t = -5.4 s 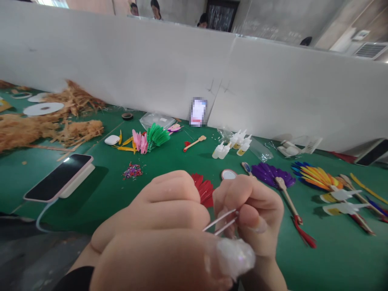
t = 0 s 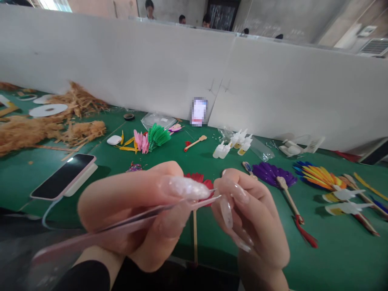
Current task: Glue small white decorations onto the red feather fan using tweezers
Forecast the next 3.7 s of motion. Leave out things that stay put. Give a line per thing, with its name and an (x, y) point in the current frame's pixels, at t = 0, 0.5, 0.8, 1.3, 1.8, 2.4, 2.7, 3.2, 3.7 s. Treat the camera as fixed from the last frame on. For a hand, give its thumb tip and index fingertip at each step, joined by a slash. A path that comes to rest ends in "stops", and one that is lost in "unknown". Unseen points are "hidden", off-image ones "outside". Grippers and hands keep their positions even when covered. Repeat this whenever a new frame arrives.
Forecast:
pink tweezers: hidden hidden hidden (200, 166) (190, 154) (113, 190) (117, 228) (149, 272) (150, 271)
right hand: (232, 184)/(232, 211) (230, 187)/(223, 216) (231, 188)/(226, 222) (235, 180)/(231, 211) (202, 207)/(212, 215) (202, 212)/(162, 250) (161, 276)/(168, 225) outside outside

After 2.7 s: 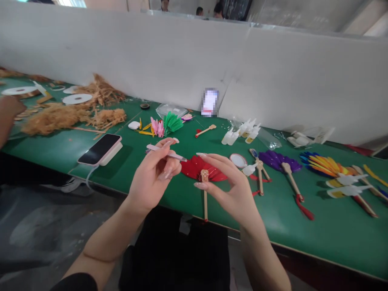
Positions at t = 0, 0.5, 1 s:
pink tweezers: (167, 153) (189, 176) (187, 179)
left hand: (171, 145)/(178, 144) (197, 166)/(199, 165) (183, 170)/(196, 170)
right hand: (194, 184)/(197, 156) (215, 189)/(211, 189) (243, 196)/(238, 192)

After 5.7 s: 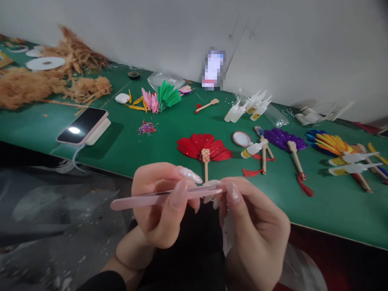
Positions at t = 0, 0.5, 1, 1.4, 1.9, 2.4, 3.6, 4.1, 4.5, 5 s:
pink tweezers: hidden (156, 176) (170, 190) (180, 201) (183, 197) (185, 189) (185, 201) (186, 204) (181, 199) (182, 179)
small white decoration: hidden (202, 171) hidden hidden hidden hidden hidden hidden hidden (218, 184)
right hand: (222, 189)/(214, 191) (230, 174)/(220, 178) (228, 176)/(217, 196) (225, 182)/(221, 185) (221, 178)/(215, 199) (222, 177)/(216, 200) (218, 178)/(211, 193) (212, 181)/(210, 196) (216, 180)/(209, 198) (228, 172)/(219, 189)

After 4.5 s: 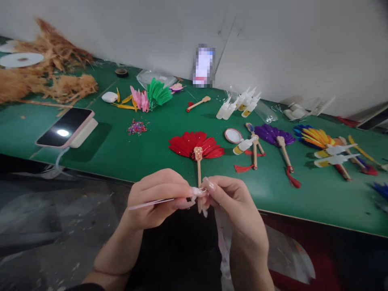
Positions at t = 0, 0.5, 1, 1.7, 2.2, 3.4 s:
pink tweezers: (167, 200) (167, 180) (184, 165) (190, 126) (178, 121) (162, 137)
white glue bottle with yellow label: (242, 146) (242, 146) (243, 145) (259, 123) (239, 139) (229, 162)
small white decoration: hidden (204, 183) (203, 169) hidden hidden (198, 125)
left hand: (188, 203)/(196, 194) (175, 177)/(189, 181) (182, 158)/(190, 164) (182, 127)/(187, 126) (174, 115)/(176, 113) (163, 122)/(174, 130)
right hand: (203, 180)/(197, 197) (216, 171)/(208, 188) (231, 149)/(249, 140) (254, 131)/(269, 111) (240, 150)/(238, 140) (256, 166)/(223, 156)

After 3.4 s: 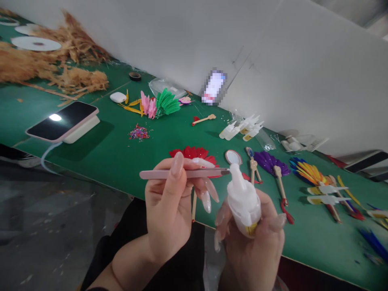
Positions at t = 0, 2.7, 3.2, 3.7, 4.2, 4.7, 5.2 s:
pink tweezers: (184, 174) (188, 183) (188, 182) (182, 185) (190, 182) (223, 150) (228, 161)
white glue bottle with yellow label: (244, 205) hidden hidden hidden (305, 207) (246, 178) (246, 179)
small white decoration: (229, 171) (237, 184) (237, 183) (228, 187) (234, 185) hidden hidden
left hand: (187, 155)/(200, 169) (181, 165)/(197, 175) (181, 164)/(197, 177) (182, 170)/(190, 178) (192, 167)/(207, 176) (233, 158)/(227, 165) (233, 166)/(225, 172)

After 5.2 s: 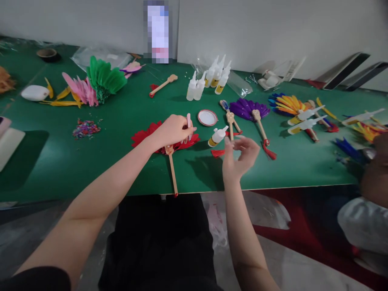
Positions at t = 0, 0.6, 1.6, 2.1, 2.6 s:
pink tweezers: (189, 126) (179, 120) (187, 127) stops
left hand: (196, 130)/(189, 139) (188, 122)/(184, 133) (196, 129)/(187, 138) (198, 131)/(185, 137) (196, 129)/(183, 136)
right hand: (222, 142)/(234, 138) (194, 149)/(192, 142) (197, 151)/(193, 146) (196, 152)/(188, 146) (195, 154)/(187, 145)

